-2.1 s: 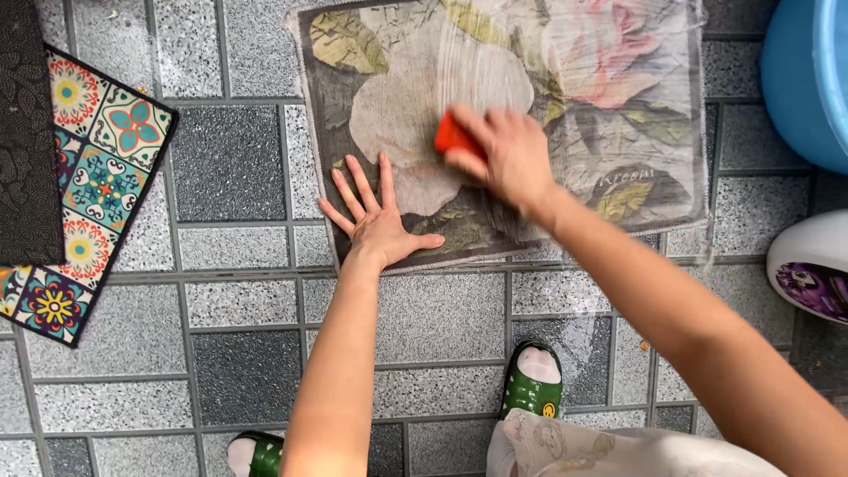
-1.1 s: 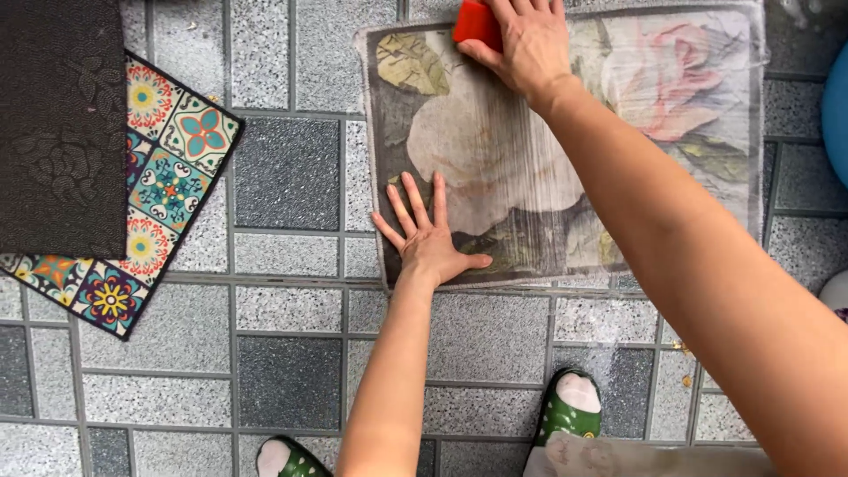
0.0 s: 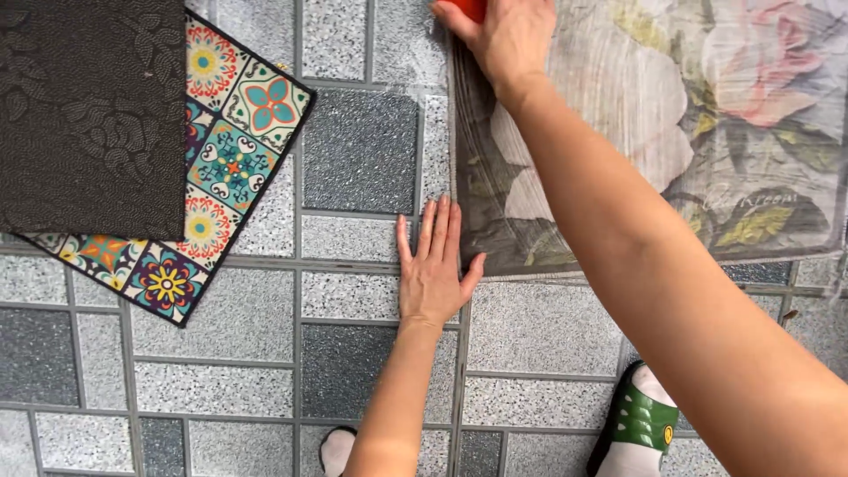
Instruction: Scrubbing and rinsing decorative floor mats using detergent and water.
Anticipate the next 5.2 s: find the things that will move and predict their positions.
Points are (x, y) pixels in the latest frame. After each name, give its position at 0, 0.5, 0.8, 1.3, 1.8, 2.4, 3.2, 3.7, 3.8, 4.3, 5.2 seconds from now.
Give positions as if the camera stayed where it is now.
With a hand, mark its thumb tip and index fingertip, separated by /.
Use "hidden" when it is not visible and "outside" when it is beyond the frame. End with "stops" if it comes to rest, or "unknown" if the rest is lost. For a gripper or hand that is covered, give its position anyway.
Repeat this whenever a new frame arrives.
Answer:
red scrub brush: (468, 8) (486, 214) (473, 74) outside outside (468, 237) (633, 263) (567, 299) (622, 282) (416, 327) (540, 274)
left hand: (481, 255)/(451, 201) (486, 252)/(450, 198) (486, 245)/(455, 191) (480, 250)/(469, 200) (482, 252)/(473, 203) (415, 228)/(401, 192) (466, 246)/(399, 166) (459, 256)/(401, 168) stops
right hand: (438, 17)/(488, 1) (463, 230)/(493, 187) (445, 92)/(489, 57) outside outside (447, 254)/(484, 213) (599, 269)/(642, 259) (546, 322)/(576, 278) (585, 303)/(621, 269) (410, 351)/(436, 309) (529, 291)/(567, 259)

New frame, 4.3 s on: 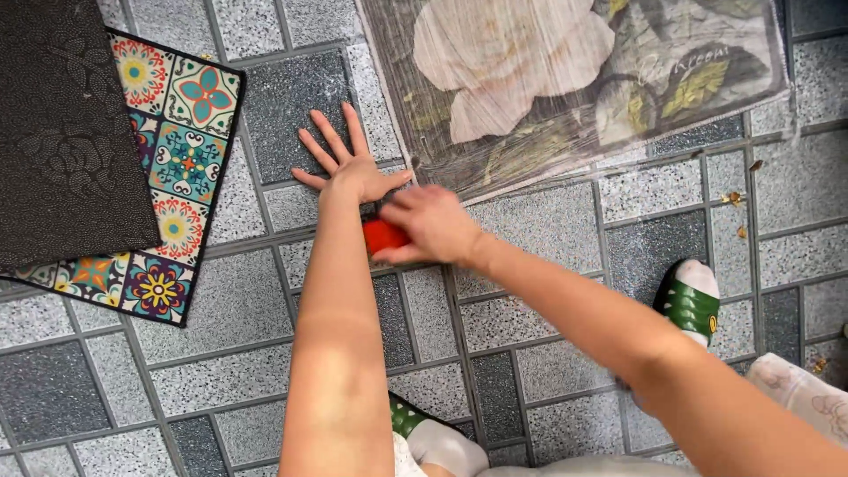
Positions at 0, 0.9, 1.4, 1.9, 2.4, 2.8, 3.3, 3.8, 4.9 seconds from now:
red scrub brush: (387, 237) (484, 159) (440, 156) (683, 85) (523, 137) (740, 72) (519, 107) (671, 13) (506, 25)
left hand: (413, 178)/(341, 103) (412, 179)/(343, 105) (411, 180)/(343, 105) (412, 176)/(341, 104) (412, 142)/(360, 115) (456, 168)/(425, 133) (458, 169)/(429, 131) (455, 176)/(432, 134) (454, 171)/(437, 130)
right hand: (387, 260)/(401, 217) (480, 177)/(503, 137) (440, 167)/(471, 136) (648, 94)/(692, 84) (514, 153)/(544, 118) (712, 70)/(753, 74) (513, 122)/(544, 91) (649, 24)/(689, 12) (507, 38)/(539, 10)

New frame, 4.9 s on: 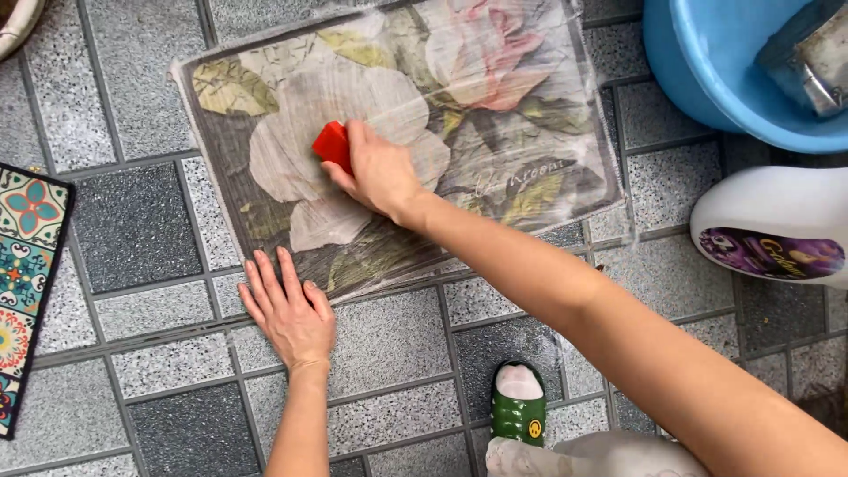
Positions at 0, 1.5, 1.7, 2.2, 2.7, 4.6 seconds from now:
red scrub brush: (334, 144) outside outside outside (319, 11) outside
left hand: (306, 282)/(280, 248) (318, 226)/(275, 206) (317, 225)/(274, 205) (316, 225)/(273, 206) (319, 222)/(277, 202) (319, 219)/(278, 200)
right hand: (336, 157)/(365, 127) outside (440, 5)/outside outside (309, 26)/(344, 6) outside

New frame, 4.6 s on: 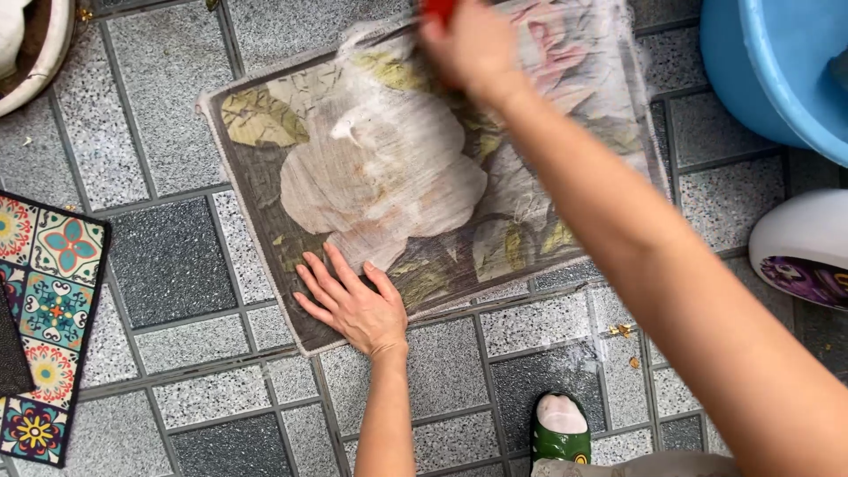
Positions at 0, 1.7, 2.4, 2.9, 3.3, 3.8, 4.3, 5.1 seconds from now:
red scrub brush: (439, 9) hidden (651, 128) (666, 150) (678, 167) (677, 232) (661, 9) (675, 255)
left hand: (365, 263)/(324, 244) (370, 263)/(331, 243) (370, 262)/(331, 241) (370, 261)/(332, 241) (375, 260)/(337, 238) (453, 246)/(421, 208) (500, 255)/(480, 208) (496, 248)/(477, 202)
right hand: (427, 18)/(453, 14) (638, 22)/(646, 40) (630, 147)/(669, 95) unknown

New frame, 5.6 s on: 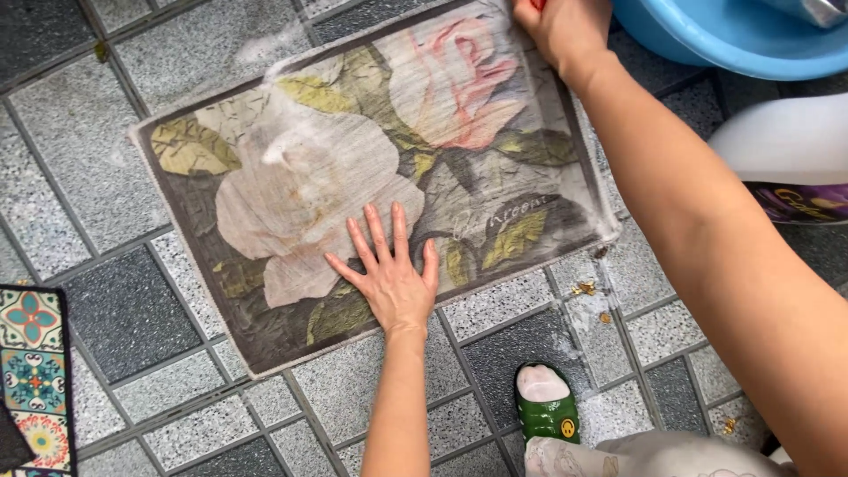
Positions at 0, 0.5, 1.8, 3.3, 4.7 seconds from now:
red scrub brush: (537, 4) (314, 58) (489, 35) (352, 53) (468, 161)
left hand: (428, 242)/(395, 203) (427, 242)/(393, 203) (423, 244)/(390, 205) (390, 258)/(360, 222) (392, 258)/(362, 223)
right hand: (515, 7)/outside (329, 77)/(338, 19) (474, 61)/(505, 22) (355, 74)/(357, 35) (463, 187)/(462, 135)

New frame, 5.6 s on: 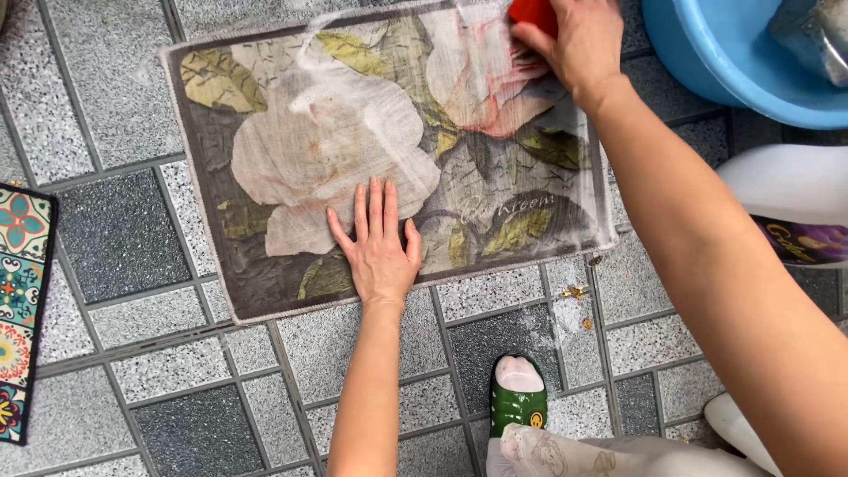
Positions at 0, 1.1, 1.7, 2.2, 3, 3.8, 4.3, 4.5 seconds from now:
red scrub brush: (533, 15) outside outside outside (471, 59) (479, 257) (525, 254) (435, 297)
left hand: (408, 224)/(388, 182) (416, 219)/(392, 176) (414, 221)/(394, 179) (413, 218)/(392, 176) (416, 223)/(395, 181) (419, 232)/(399, 190) (417, 232)/(400, 193) (389, 228)/(383, 198)
right hand: (524, 33)/outside outside (475, 4)/outside (374, 18)/outside (453, 70)/(485, 47) (470, 270)/(492, 220) (515, 277)/(527, 227) (429, 321)/(428, 269)

